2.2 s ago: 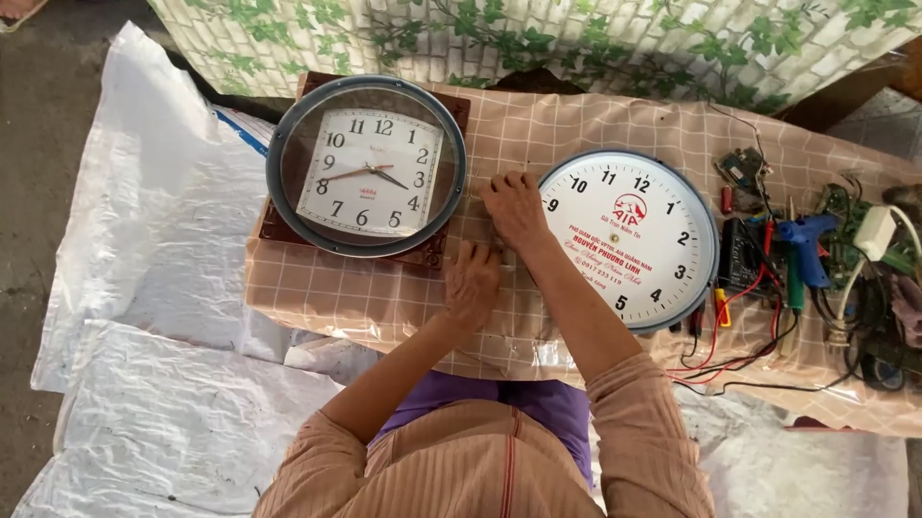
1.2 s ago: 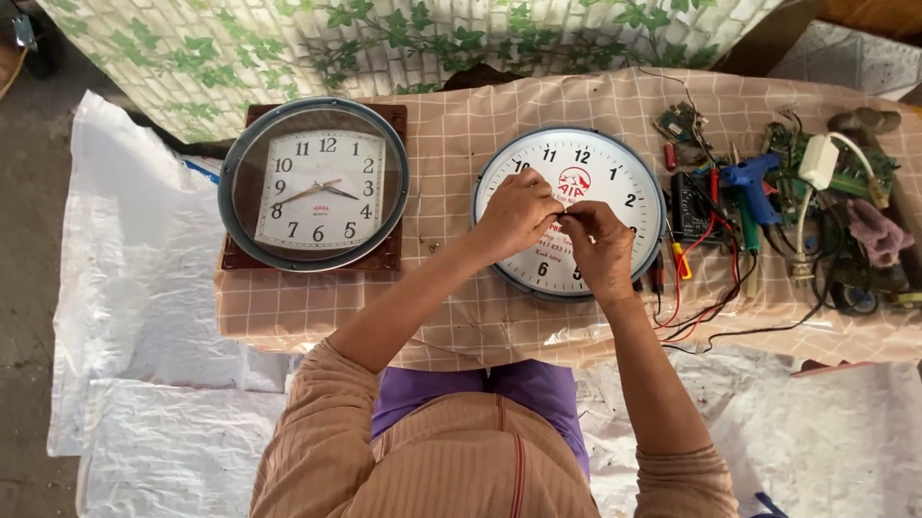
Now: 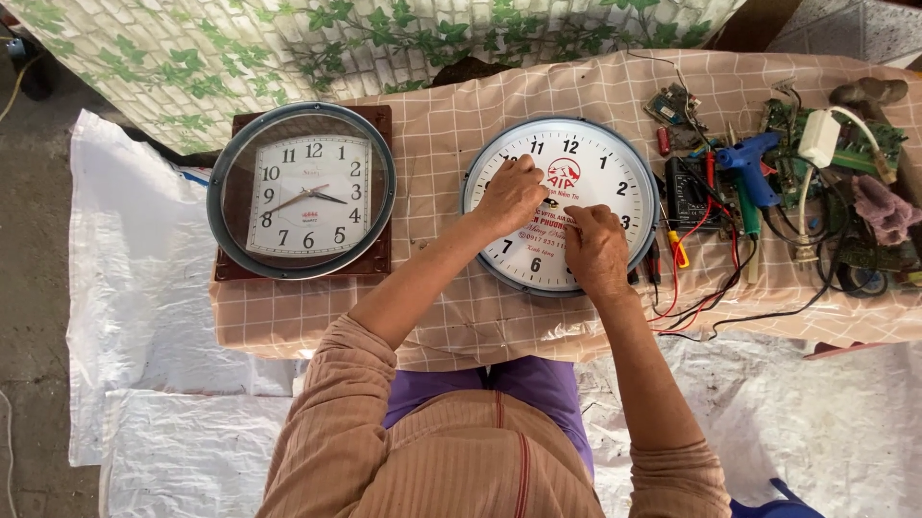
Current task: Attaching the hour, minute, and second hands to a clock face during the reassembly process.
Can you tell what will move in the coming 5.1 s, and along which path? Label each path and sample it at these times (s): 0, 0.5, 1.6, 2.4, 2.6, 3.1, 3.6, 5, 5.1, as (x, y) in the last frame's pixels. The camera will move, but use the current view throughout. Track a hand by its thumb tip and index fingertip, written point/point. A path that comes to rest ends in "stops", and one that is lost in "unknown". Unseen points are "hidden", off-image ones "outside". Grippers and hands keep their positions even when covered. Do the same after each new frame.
short black clock hand: (547, 201) (550, 204) hidden hidden hidden (432, 217) stops
long black clock hand: hidden hidden hidden (411, 267) (411, 267) (417, 244) (428, 247) (415, 256) (417, 257)
left hand: (535, 198)/(536, 200) (537, 198)/(539, 201) (529, 188)/(532, 189) (446, 197)/(441, 211) (445, 203)/(443, 211) (439, 265)/(438, 254) (435, 271)/(436, 262) (429, 277)/(426, 259) (429, 277)/(426, 258)
right hand: (569, 228)/(567, 211) (569, 226)/(563, 205) (572, 226)/(566, 203) (437, 291)/(423, 275) (438, 291)/(427, 273) (579, 213)/(573, 203) (559, 203)/(551, 199) (435, 246)/(435, 244) (435, 245)/(434, 244)

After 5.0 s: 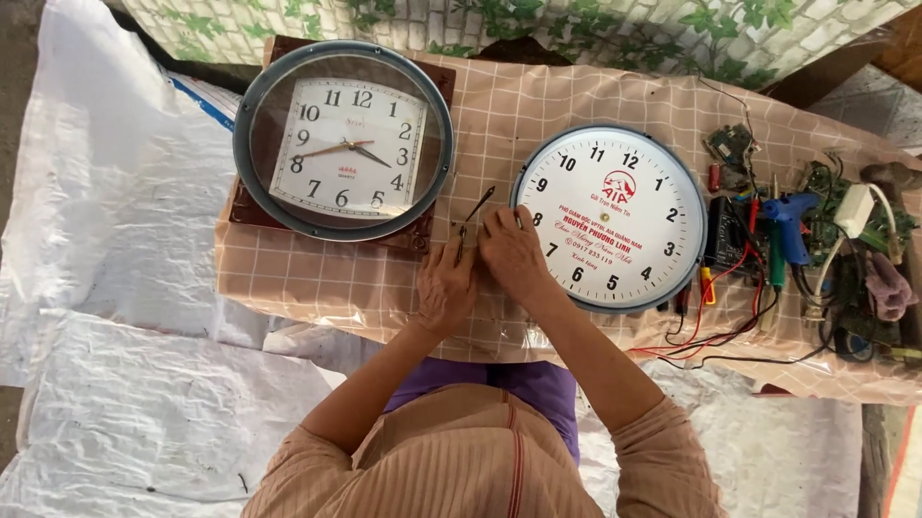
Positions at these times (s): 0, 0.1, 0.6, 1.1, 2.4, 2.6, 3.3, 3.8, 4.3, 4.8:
red and black pliers: (680, 301) (680, 301) (680, 301) (680, 301) (680, 301) (680, 301) (680, 301) (697, 298) (709, 301) (703, 310)
red and black multimeter leads: (713, 338) (713, 338) (713, 338) (713, 338) (713, 338) (713, 338) (713, 338) (713, 338) (722, 353) (736, 363)
left hand: (473, 268)/(475, 249) (472, 268)/(475, 249) (475, 264)/(480, 253) (478, 265)/(484, 258) (486, 265)/(491, 259) (532, 269)/(541, 260) (637, 336)/(641, 330) (675, 352)/(692, 339) (694, 343)/(690, 320) (701, 321)/(691, 317)
right hand: (485, 237)/(485, 235) (485, 236)/(484, 234) (576, 221)/(576, 220) (612, 222)/(612, 218) (609, 229)/(618, 215) (666, 284)/(674, 276) (674, 301)/(689, 300) (702, 308)/(710, 302) (736, 314)/(724, 306) (711, 338)/(728, 321)

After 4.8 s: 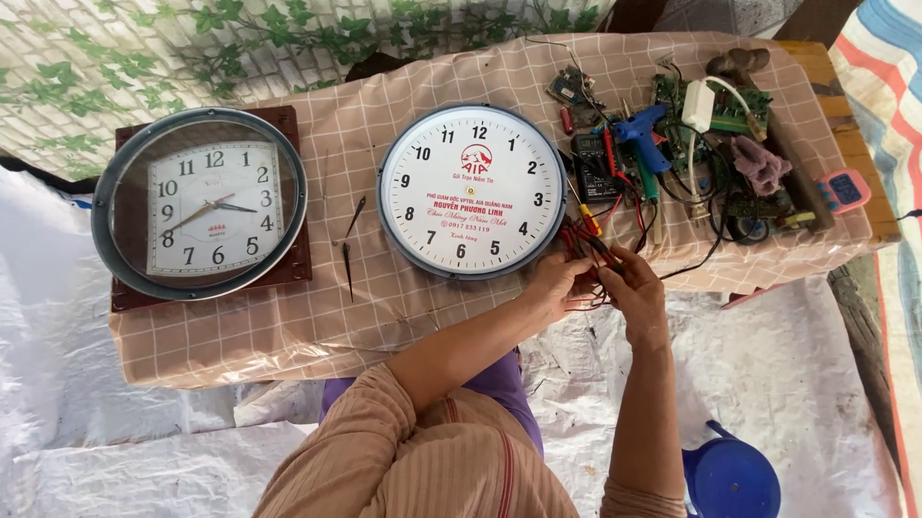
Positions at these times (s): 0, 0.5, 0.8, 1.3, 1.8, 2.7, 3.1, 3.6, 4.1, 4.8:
red and black pliers: (583, 245) (567, 239) (565, 239) (571, 244) (569, 253) (563, 284) (517, 256) (481, 225) (455, 180) (465, 172)
red and black multimeter leads: (605, 282) (606, 245) (599, 254) (593, 283) (593, 282) (589, 252) (523, 298) stops
left hand: (597, 255)/(592, 255) (588, 263)/(583, 250) (587, 259)/(586, 245) (578, 254)/(574, 249) (570, 262)/(568, 256) (564, 314)/(564, 302) (512, 286)/(521, 274) (481, 245)/(489, 242) (449, 189)/(453, 158) (461, 157)/(469, 139)
right hand: (598, 268)/(611, 247) (578, 232)/(583, 227) (574, 227)/(583, 222) (613, 221)/(613, 216) (604, 203)/(600, 189) (622, 169)/(618, 145) (573, 211)/(598, 170) (500, 255)/(481, 224) (469, 185)/(464, 181) (469, 173)/(468, 172)

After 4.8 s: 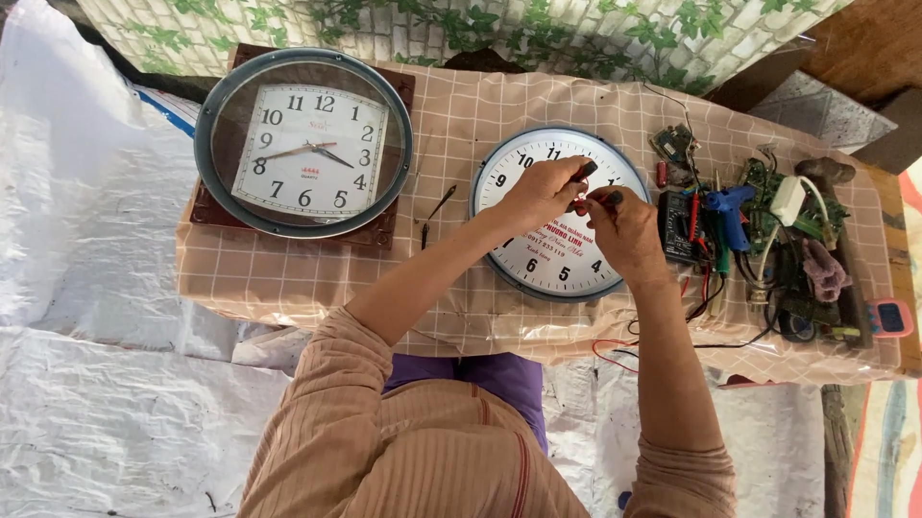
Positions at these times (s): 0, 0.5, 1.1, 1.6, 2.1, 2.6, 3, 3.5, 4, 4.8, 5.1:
red and black pliers: (582, 197) (578, 196) (582, 197) (587, 197) (581, 199) (583, 195) (588, 193) (583, 197) (576, 196) (585, 188) (578, 178)
left hand: (584, 182)/(596, 168) (580, 180)/(593, 164) (586, 180)/(600, 163) (592, 183)/(599, 174) (582, 173)/(587, 167) (574, 201)/(592, 150) (578, 216)/(598, 152) (579, 217)/(597, 164) (563, 220)/(593, 179) (569, 210)/(583, 209) (574, 210)/(586, 190)
right hand: (588, 200)/(586, 198) (585, 201)/(582, 200) (586, 202)/(581, 203) (593, 199)/(588, 206) (592, 206)/(587, 206) (586, 206)/(585, 207) (591, 207)/(587, 203) (589, 219)/(586, 132) (581, 213)/(587, 164) (562, 187)/(583, 174) (564, 174)/(580, 173)

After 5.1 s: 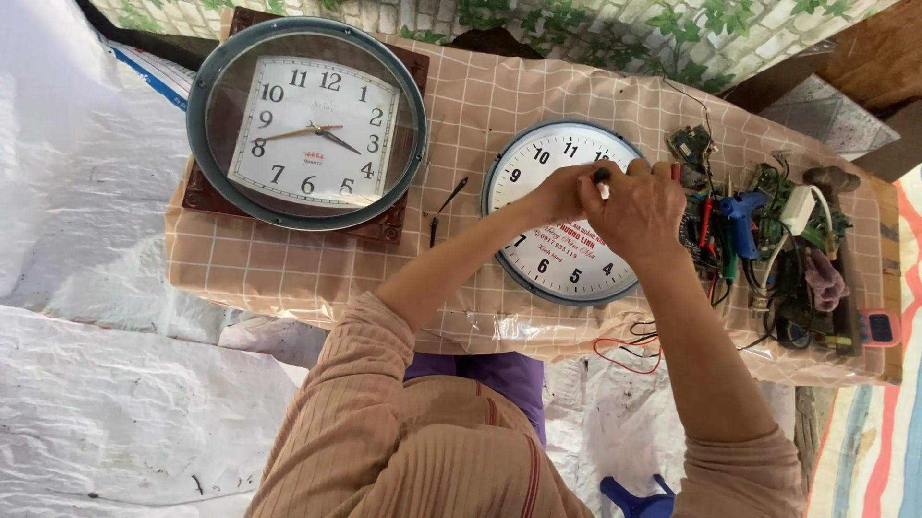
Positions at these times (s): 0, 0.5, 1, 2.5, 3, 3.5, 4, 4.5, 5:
red and black pliers: (599, 180) (604, 166) (605, 188) (612, 186) (597, 201) (604, 200) (607, 184) (602, 189) (597, 193)
left hand: (591, 212)/(605, 191) (607, 209)/(598, 174) (613, 223)/(610, 181) (592, 204)/(625, 182) (590, 207)/(611, 183) (610, 221)/(610, 192) (590, 219)/(606, 175) (588, 195)/(614, 170) (594, 186)/(617, 156)
right hand: (588, 177)/(604, 175) (592, 172)/(618, 170) (600, 226)/(612, 131) (614, 189)/(656, 122) (595, 162)/(598, 159) (608, 161)/(616, 155) (594, 212)/(625, 134) (604, 179)/(643, 151) (624, 190)/(622, 152)

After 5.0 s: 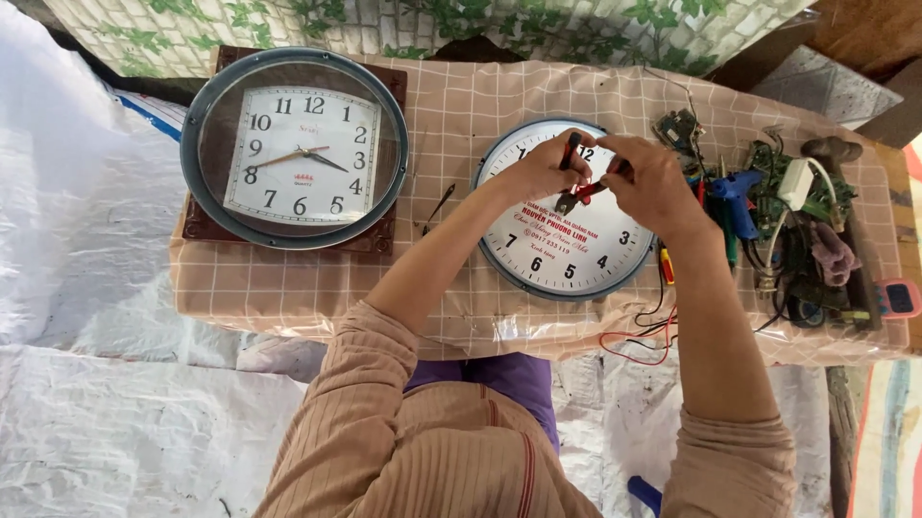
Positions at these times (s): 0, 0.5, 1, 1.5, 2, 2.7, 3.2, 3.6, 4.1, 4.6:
left hand: (574, 179)/(595, 147) (573, 174)/(583, 155) (571, 180)/(583, 159) (573, 202)/(586, 134) (594, 203)/(579, 145) (578, 216)/(592, 171) (577, 212)/(608, 146) (574, 202)/(614, 149) (593, 192)/(608, 139) (592, 204)/(569, 110)
right hand: (604, 179)/(596, 142) (612, 184)/(607, 153) (613, 190)/(611, 167) (610, 190)/(610, 160) (602, 190)/(602, 159) (593, 215)/(576, 150) (570, 196)/(593, 164) (613, 171)/(616, 152) (626, 166)/(623, 159) (623, 168)/(626, 164)

